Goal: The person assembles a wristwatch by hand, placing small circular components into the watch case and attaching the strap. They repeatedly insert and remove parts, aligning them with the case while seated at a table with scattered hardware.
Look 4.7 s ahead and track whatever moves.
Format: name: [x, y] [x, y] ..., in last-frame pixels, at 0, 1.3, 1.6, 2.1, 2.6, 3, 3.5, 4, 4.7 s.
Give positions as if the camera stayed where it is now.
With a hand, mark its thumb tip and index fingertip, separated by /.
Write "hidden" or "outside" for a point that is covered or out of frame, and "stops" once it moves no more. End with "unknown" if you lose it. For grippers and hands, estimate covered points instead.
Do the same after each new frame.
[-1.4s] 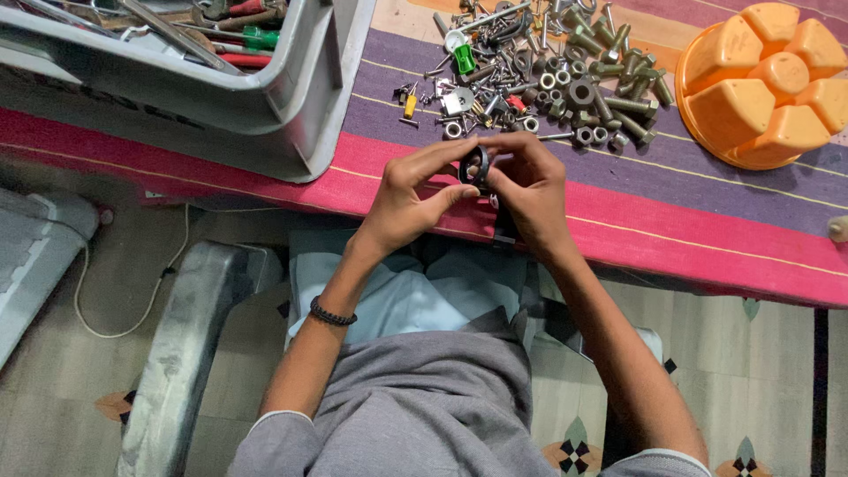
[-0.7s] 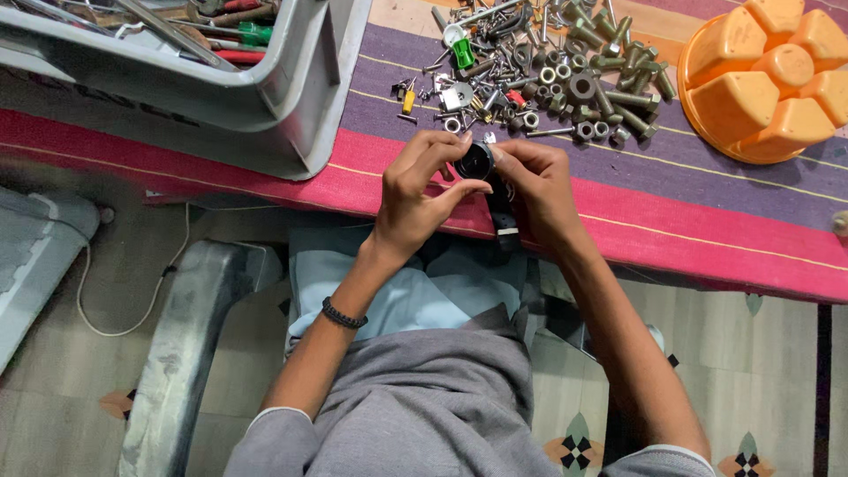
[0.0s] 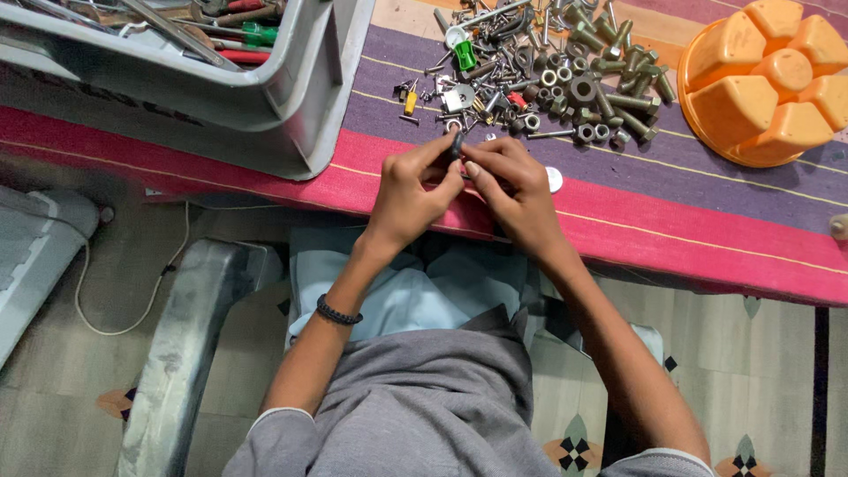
left hand: [455, 170]/[455, 136] [448, 157]/[456, 131] [442, 153]/[449, 125] [440, 151]/[447, 126] [443, 153]/[453, 123] [440, 151]/[455, 122] [441, 150]/[455, 124] [433, 166]/[455, 124] [438, 168]/[450, 126]
right hand: [472, 169]/[465, 148] [533, 130]/[535, 119] [550, 178]/[556, 167] [536, 197]/[554, 168] [539, 203]/[554, 173] [540, 200]/[550, 175] [539, 200]/[551, 175] [538, 197]/[547, 165] [501, 162]/[491, 138]

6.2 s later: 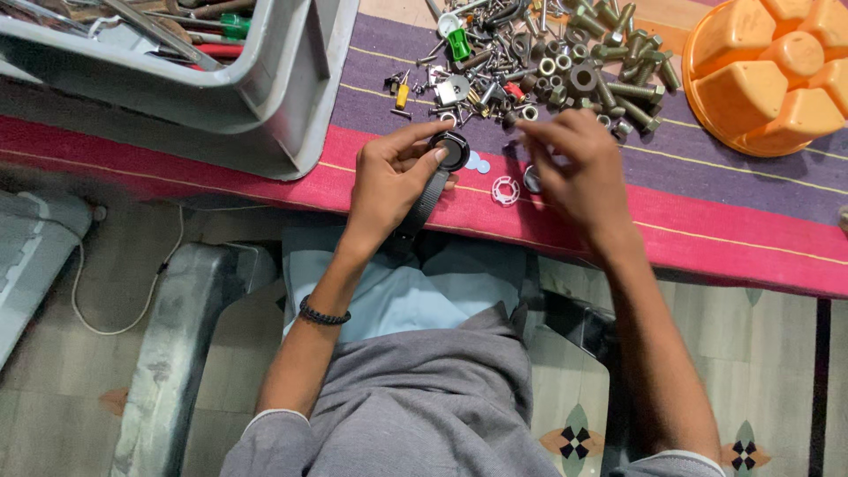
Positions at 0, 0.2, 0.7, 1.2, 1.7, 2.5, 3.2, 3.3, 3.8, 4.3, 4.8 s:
white plastic spacer ring: [505, 191] [505, 191] [505, 191] [505, 191] [505, 191] [462, 156] [476, 151] [477, 150] [457, 155] stops
round silver case back: [533, 178] [536, 176] [535, 176] [530, 146] [529, 161] stops
left hand: [442, 155]/[452, 123] [446, 152]/[453, 120] [446, 153]/[453, 124] [446, 153]/[455, 127] [445, 156]/[452, 126] [450, 152]/[446, 142] [444, 151]/[453, 136] stops
right hand: [525, 148]/[521, 127] [540, 182]/[547, 156] [529, 187]/[546, 164] [539, 151]/[541, 140] [534, 168]/[544, 145] [470, 156]/[485, 151] [482, 152]/[494, 148] [483, 149]/[497, 147] [463, 157]/[480, 151] [462, 159]/[471, 150] [470, 156]/[475, 143]

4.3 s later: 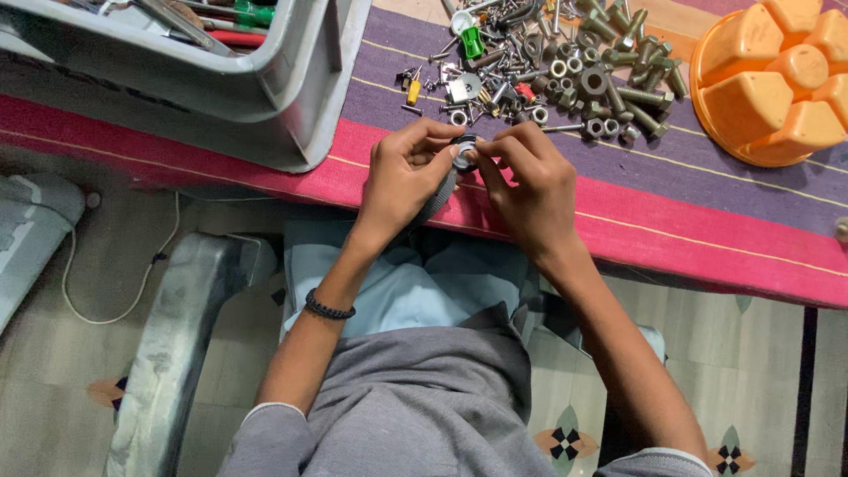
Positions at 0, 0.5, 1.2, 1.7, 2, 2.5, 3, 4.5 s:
black wristwatch case with strap: [464, 152] [465, 152] [464, 152] [466, 147] [470, 139] [471, 138] [472, 134] [471, 150]
white plastic spacer ring: [465, 155] [466, 155] [464, 156] [467, 156] [470, 151] [488, 169] hidden hidden
right hand: [472, 156]/[482, 147] [480, 153]/[487, 140] [478, 161]/[489, 153] [476, 152]/[490, 154] [481, 148]/[494, 148] [500, 150]/[511, 146] [519, 172]/[530, 151] [480, 163]/[493, 167]

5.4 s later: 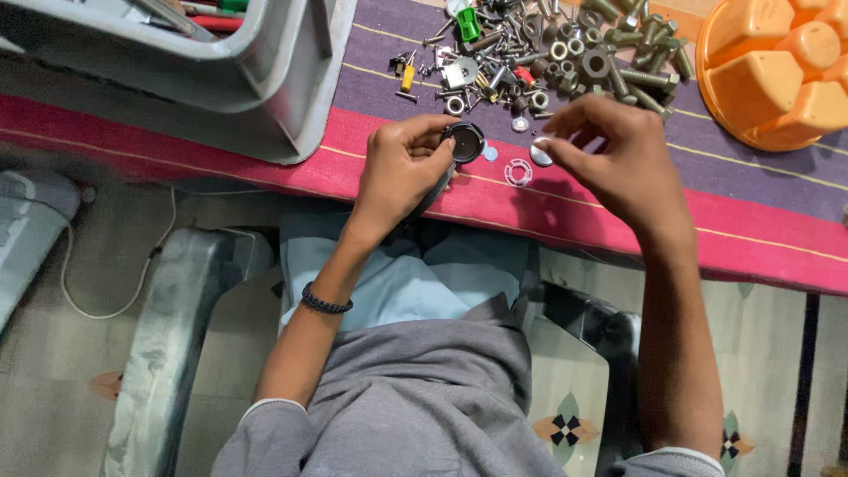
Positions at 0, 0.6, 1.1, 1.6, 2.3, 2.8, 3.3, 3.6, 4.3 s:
white plastic spacer ring: [518, 172] [518, 172] [518, 172] [518, 172] [518, 172] [518, 172] [518, 172] [511, 174] [510, 143]
right hand: [541, 140]/[550, 132] [507, 172]/[522, 151] [474, 157]/[483, 133] [472, 150]/[481, 131] [472, 146]/[475, 126] [473, 147]/[481, 129] [537, 135]/[546, 124] [507, 184]/[529, 157] [515, 143]/[507, 113]

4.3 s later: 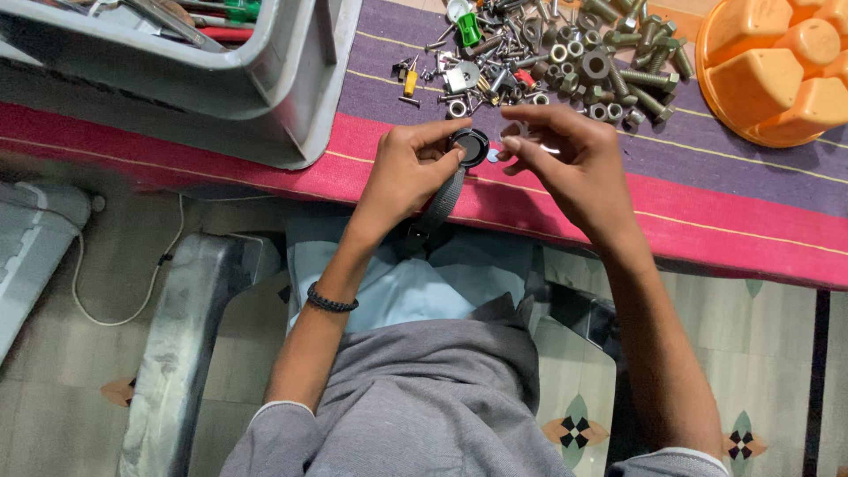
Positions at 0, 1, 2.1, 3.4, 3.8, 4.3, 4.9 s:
white plastic spacer ring: [510, 143] [470, 144] [467, 148] [473, 157] [469, 153] stops
right hand: [516, 143]/[507, 114] [487, 160]/[478, 152] [490, 172]/[472, 153] [487, 164]/[490, 137] [486, 162]/[497, 143] [483, 159]/[493, 145] [480, 157]/[492, 141]

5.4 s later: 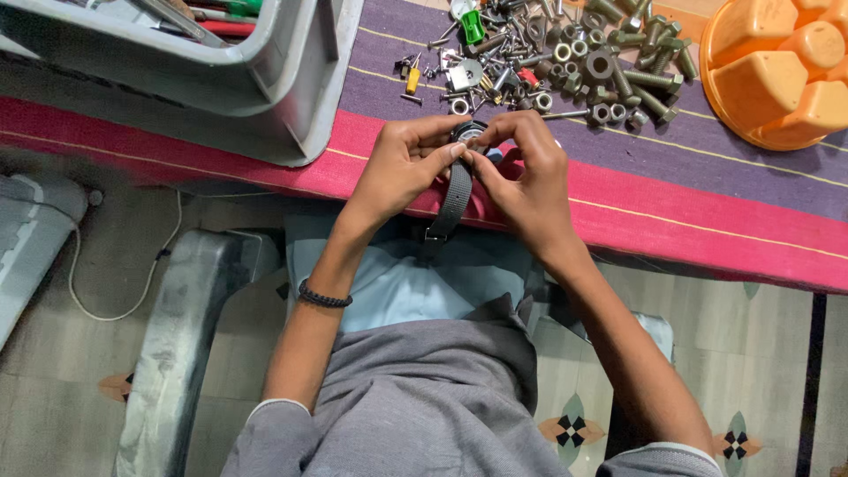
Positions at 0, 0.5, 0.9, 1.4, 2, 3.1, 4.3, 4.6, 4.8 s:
right hand: [471, 153]/[489, 137] [472, 155]/[485, 134] [467, 160]/[478, 143] [471, 165]/[477, 150] [478, 161]/[488, 142] [479, 166]/[483, 156] [483, 155]/[468, 139] [482, 153]/[476, 133] [483, 147]/[498, 114]

